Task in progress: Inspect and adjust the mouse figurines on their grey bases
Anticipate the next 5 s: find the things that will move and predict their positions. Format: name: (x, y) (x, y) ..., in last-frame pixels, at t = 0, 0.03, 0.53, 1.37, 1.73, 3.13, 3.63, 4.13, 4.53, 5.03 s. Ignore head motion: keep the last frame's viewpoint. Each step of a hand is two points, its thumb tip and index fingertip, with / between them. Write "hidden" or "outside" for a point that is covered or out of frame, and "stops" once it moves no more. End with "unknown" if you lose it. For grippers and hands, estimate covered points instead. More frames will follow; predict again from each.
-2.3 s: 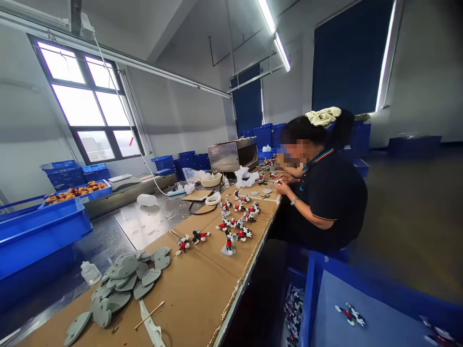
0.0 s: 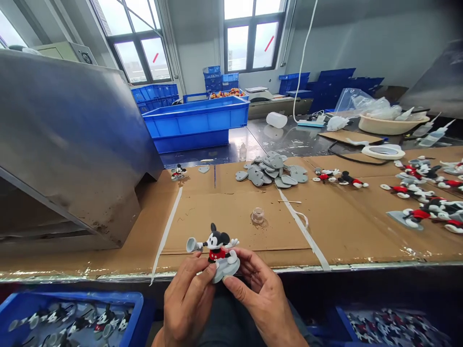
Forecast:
mouse figurine with cup on grey base: (218, 254) (218, 254) (236, 246) (251, 245) (254, 254) (348, 289) (439, 308) (420, 287) (424, 283) (421, 279)
left hand: (209, 273)/(214, 268) (209, 273)/(214, 268) (220, 275)/(215, 256) (236, 275)/(238, 261) (230, 270)/(244, 263) unknown
right hand: (223, 274)/(227, 252) (223, 275)/(227, 252) (247, 270)/(243, 248) (265, 270)/(251, 250) (258, 283)/(249, 253) (377, 341)/(356, 327) outside/(445, 340) (462, 327)/outside (458, 314)/outside (458, 313)/outside

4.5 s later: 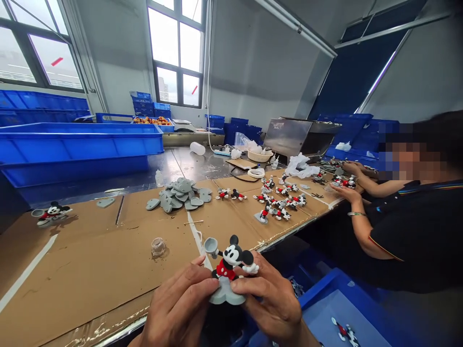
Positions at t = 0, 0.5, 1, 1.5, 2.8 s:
mouse figurine with cup on grey base: (226, 271) (220, 269) (224, 272) (220, 281) (241, 230)
left hand: (205, 288)/(220, 285) (206, 290)/(202, 287) (205, 295)/(212, 285) (205, 298)/(212, 289) (219, 261)/(210, 237)
right hand: (240, 285)/(233, 287) (236, 285)/(231, 283) (237, 286)/(232, 285) (236, 297)/(230, 292) (248, 245)/(244, 238)

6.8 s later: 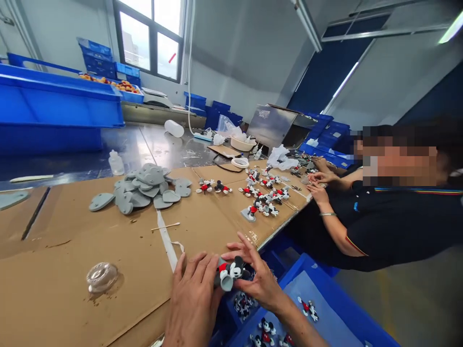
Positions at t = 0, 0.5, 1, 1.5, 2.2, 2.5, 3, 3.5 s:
mouse figurine with cup on grey base: (229, 273) (218, 247) (223, 259) (226, 266) (242, 275) (247, 274) (242, 250) (260, 234)
left hand: (214, 279)/(222, 256) (221, 265)/(209, 258) (204, 278)/(212, 266) (202, 292)/(212, 274) (216, 290)/(242, 291) (218, 291)/(248, 287) (218, 276)/(243, 270) (238, 259)/(221, 234)
right hand: (227, 282)/(238, 232) (229, 256)/(236, 247) (241, 274)/(244, 269) (245, 280)/(256, 275) (265, 301)/(256, 297) (261, 312)/(284, 291) (271, 278)/(246, 253) (291, 268)/(267, 233)

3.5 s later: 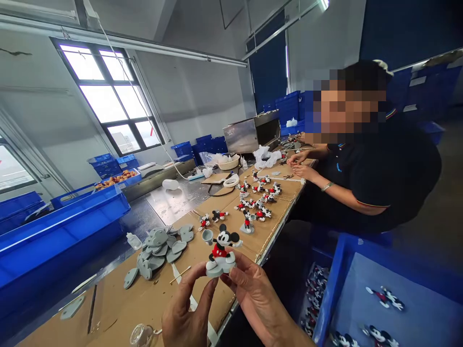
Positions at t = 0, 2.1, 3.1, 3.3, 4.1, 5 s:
mouse figurine with cup on grey base: (220, 252) (229, 200) (147, 320) outside hidden (201, 285)
left hand: (211, 278)/(201, 264) (219, 262)/(217, 248) outside/(150, 336) outside unknown
right hand: (229, 269)/(223, 249) (239, 197)/(230, 204) outside/(172, 305) outside unknown

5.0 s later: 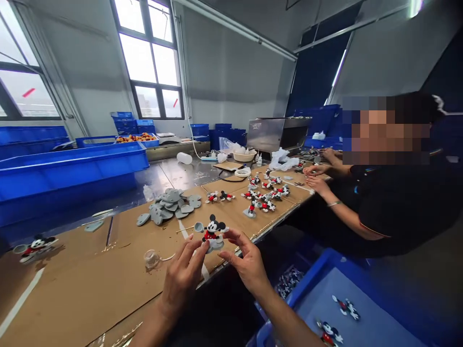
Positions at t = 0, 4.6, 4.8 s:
mouse figurine with cup on grey base: (211, 234) (226, 228) (223, 233)
right hand: (218, 249)/(222, 231) (229, 241)/(235, 217) (237, 244)/(238, 224)

